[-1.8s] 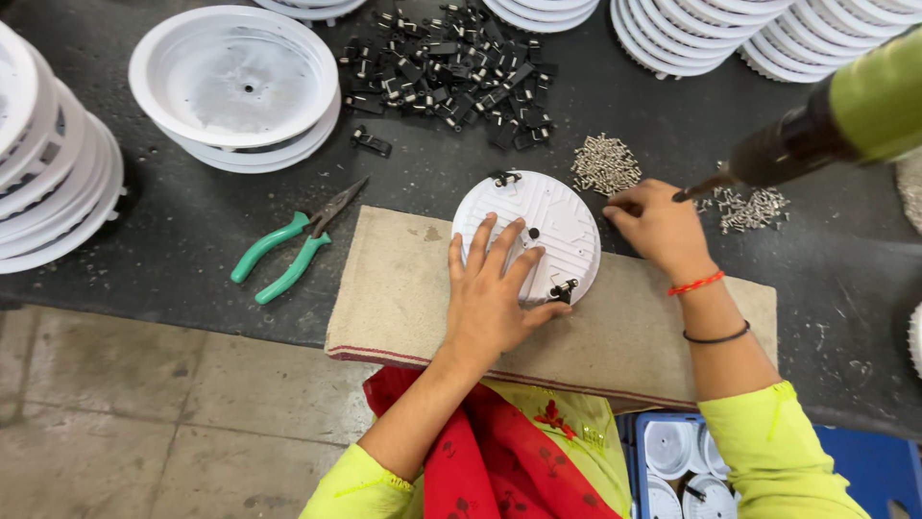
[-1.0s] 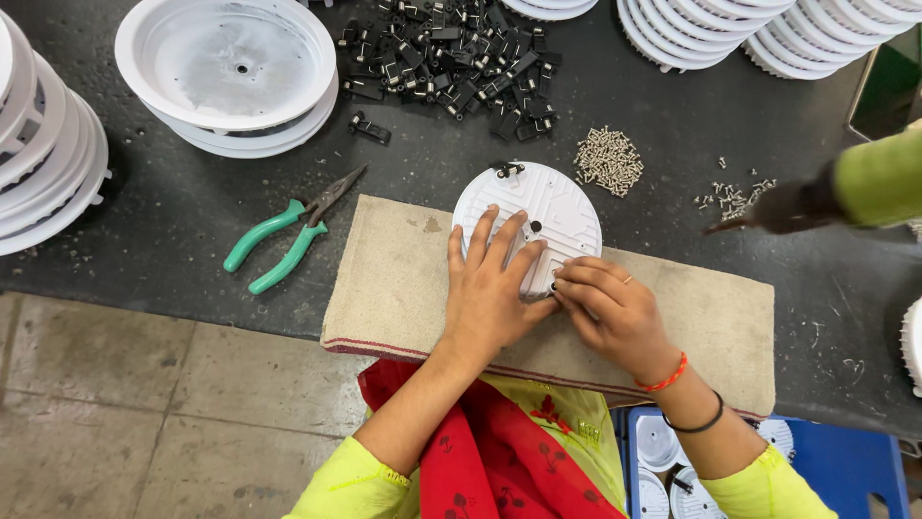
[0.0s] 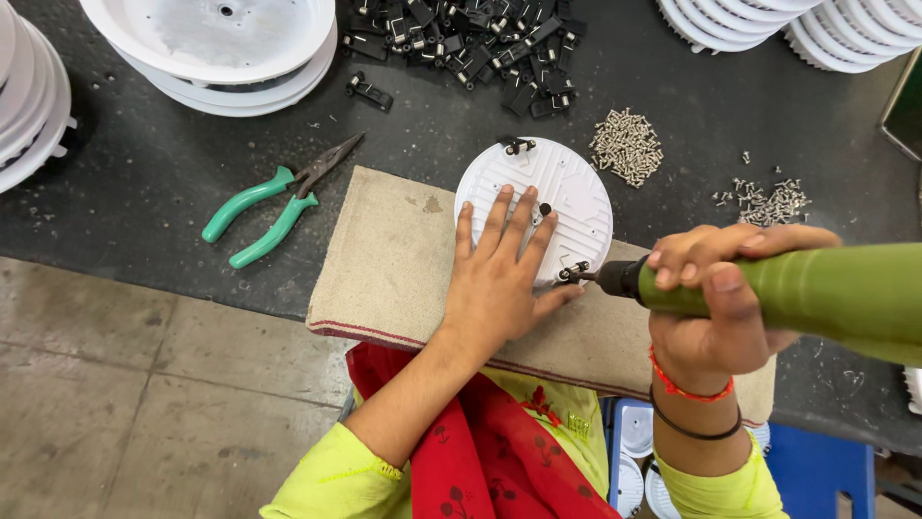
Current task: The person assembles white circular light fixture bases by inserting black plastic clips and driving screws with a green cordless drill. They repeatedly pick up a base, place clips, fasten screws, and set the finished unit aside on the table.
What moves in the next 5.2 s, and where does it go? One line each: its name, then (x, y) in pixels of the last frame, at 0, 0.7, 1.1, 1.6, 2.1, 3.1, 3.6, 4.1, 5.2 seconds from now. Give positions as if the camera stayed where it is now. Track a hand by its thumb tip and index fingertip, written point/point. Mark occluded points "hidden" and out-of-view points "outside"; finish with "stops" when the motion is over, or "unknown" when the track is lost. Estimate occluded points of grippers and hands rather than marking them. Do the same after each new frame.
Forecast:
green electric screwdriver: (792, 291) (779, 282) (764, 289) (792, 234) outside outside outside outside (798, 297)
white round fixture base with two clips: (534, 212) (534, 212) (534, 212) (536, 213) (532, 301) (872, 355) hidden hidden hidden
white round fixture base: (210, 17) (210, 17) (210, 17) (210, 17) (210, 17) (210, 17) outside (482, 243) (535, 226)
left hand: (578, 294)/(549, 215) (580, 294)/(551, 216) (584, 293)/(556, 215) (575, 292)/(557, 225) (523, 396)/(549, 360) (417, 192)/(398, 143) (247, 45)/(241, 24) (480, 127)/(479, 133) (572, 309)/(549, 232)
right hand: (731, 267)/(755, 251) (707, 264)/(740, 247) (666, 265)/(711, 252) (655, 243)/(693, 223) (859, 183)/(883, 171) (842, 378)/(861, 377) unknown

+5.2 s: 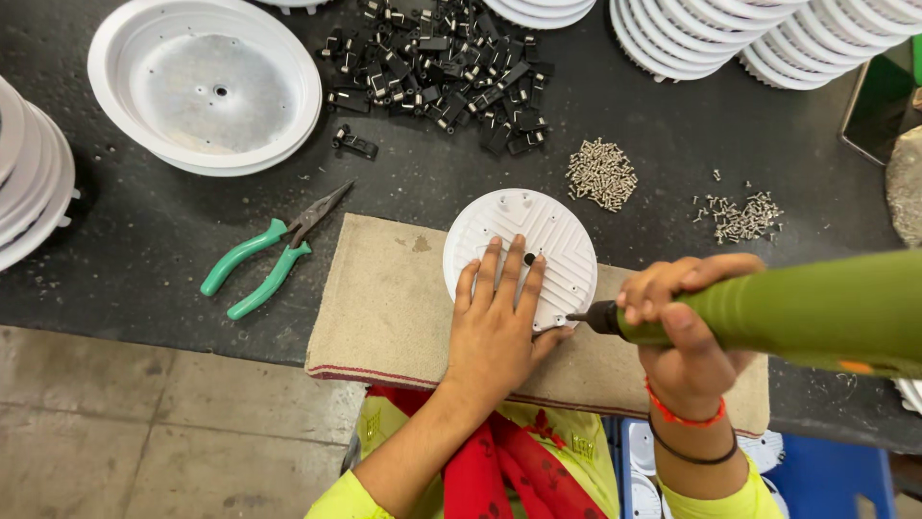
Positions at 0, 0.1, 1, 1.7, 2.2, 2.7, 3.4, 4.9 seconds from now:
green electric screwdriver: (771, 310) (764, 318) (719, 307) outside outside stops
black plastic spring clip: hidden hidden hidden hidden (470, 166) (515, 331) (517, 339) (521, 339)
left hand: (567, 331)/(538, 258) (569, 332)/(539, 258) (558, 338)/(541, 258) (504, 123)/(499, 109) (485, 180)/(487, 165) (506, 336)/(507, 321) (504, 347)/(503, 334) (499, 332)/(506, 343)
right hand: (682, 309)/(696, 286) (692, 320)/(706, 295) (630, 310)/(655, 290) (748, 301)/(734, 248) (534, 299)/(541, 273) (530, 340)/(525, 325) (538, 345)/(535, 332) (539, 354)/(528, 349)

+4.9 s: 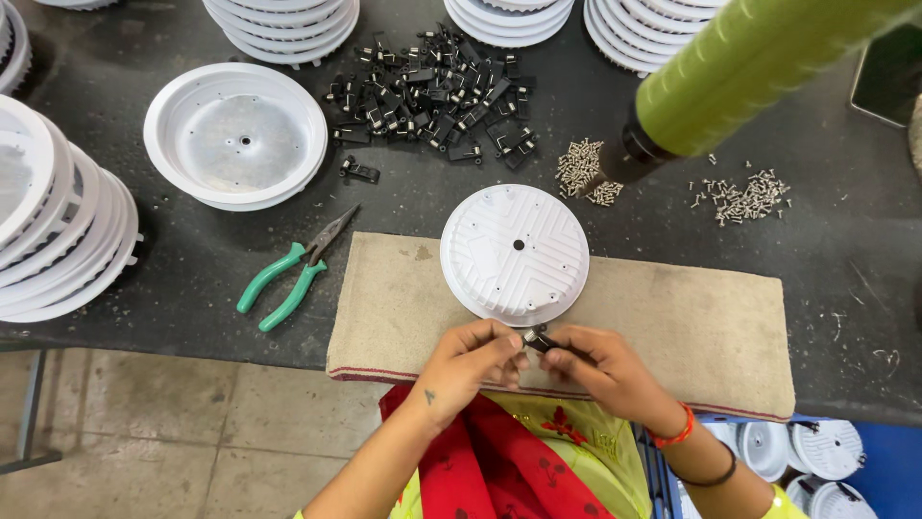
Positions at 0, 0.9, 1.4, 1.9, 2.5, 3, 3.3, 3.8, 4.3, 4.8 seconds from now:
black plastic spring clip: (537, 340) (555, 340) (542, 317) (539, 298) (540, 314) (548, 315) (553, 317) stops
small silver screw: hidden hidden hidden hidden hidden (604, 216) (604, 217) (565, 299) (564, 291) (559, 297)
left hand: (513, 334)/(523, 345) (542, 326)/(527, 317) (527, 296)/(527, 278) (536, 298)/(549, 281) (542, 303)/(527, 296) (550, 308)/(533, 308) (556, 311)/(538, 311) (562, 311)/(541, 307) stops
right hand: (557, 354)/(546, 350) (544, 355)/(570, 360) (529, 330)/(557, 334) (537, 336)/(528, 302) (626, 215)/(622, 204) (610, 216)/(608, 207) (612, 225)/(608, 217) (583, 311)/(580, 300) (578, 290)/(566, 278) (628, 257)/(611, 242)

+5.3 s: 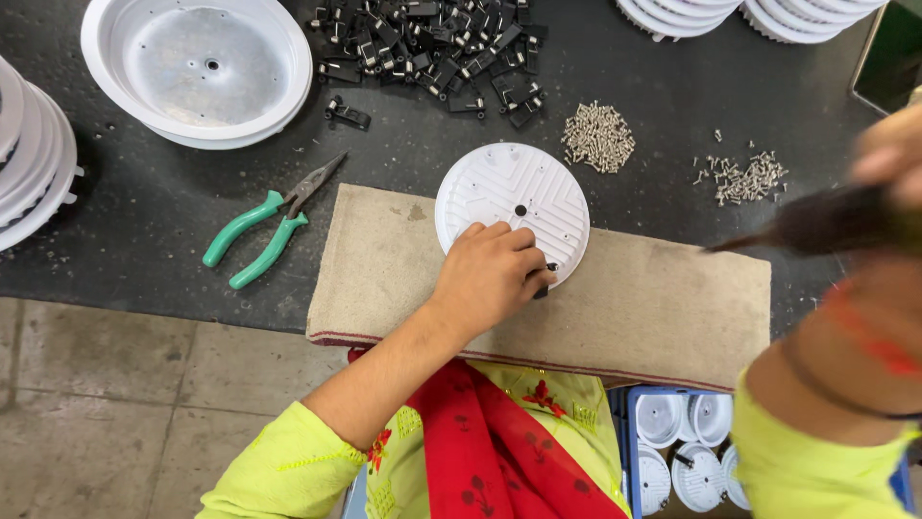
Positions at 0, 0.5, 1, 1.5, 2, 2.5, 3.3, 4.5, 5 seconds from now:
green electric screwdriver: (879, 213) (772, 268) (763, 271) (767, 289) (763, 257) (768, 200) (886, 164) stops
black plastic spring clip: (543, 287) (545, 285) (545, 285) (545, 285) (546, 280) (545, 278) (563, 290) stops
left hand: (548, 280)/(529, 275) (550, 284)/(531, 276) (551, 285)/(533, 278) (554, 285)/(535, 278) (557, 287)/(538, 281) (552, 277)/(535, 274) (545, 301)/(531, 248) stops
right hand: (864, 196)/(854, 166) (686, 251)/(707, 236) (682, 259)/(703, 239) (664, 264)/(695, 248) (637, 253)/(671, 236) (658, 232)/(671, 204) (622, 164)/(624, 162) (601, 177)/(604, 166) (597, 179)/(602, 173)

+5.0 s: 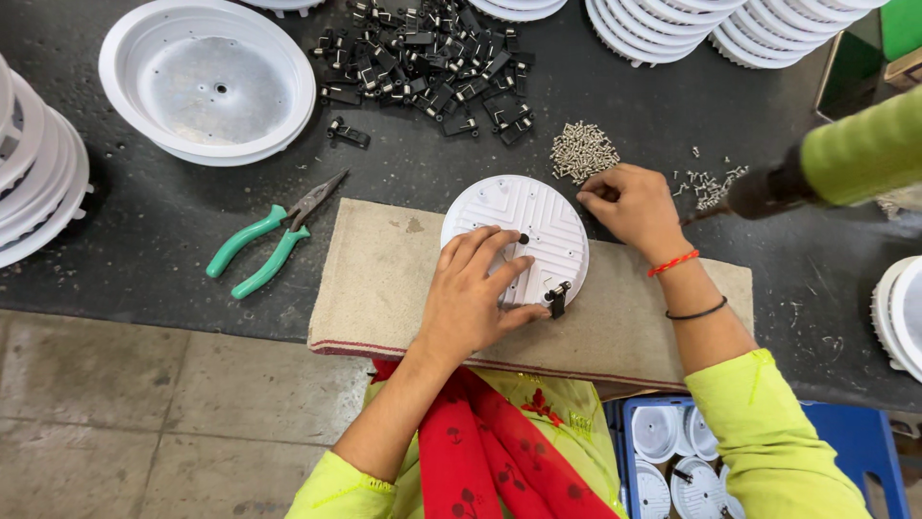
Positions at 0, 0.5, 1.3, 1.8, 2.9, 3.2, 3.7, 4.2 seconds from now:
green electric screwdriver: (857, 156) (857, 156) (857, 156) (857, 156) (763, 273) (759, 287) (744, 297) (740, 283)
small silver screw: hidden (588, 197) (569, 253) (553, 299) hidden hidden hidden hidden
left hand: (541, 316)/(525, 260) (543, 317)/(526, 262) (552, 302)/(537, 251) (543, 315)/(530, 266) (580, 310)/(534, 227) (583, 311)/(536, 226) stops
right hand: (585, 196)/(590, 189) (596, 202)/(593, 191) (613, 203)/(617, 199) (563, 305)/(559, 290) (718, 252)/(750, 228) (710, 273)/(738, 246) (670, 277)/(710, 253) (644, 273)/(687, 250)

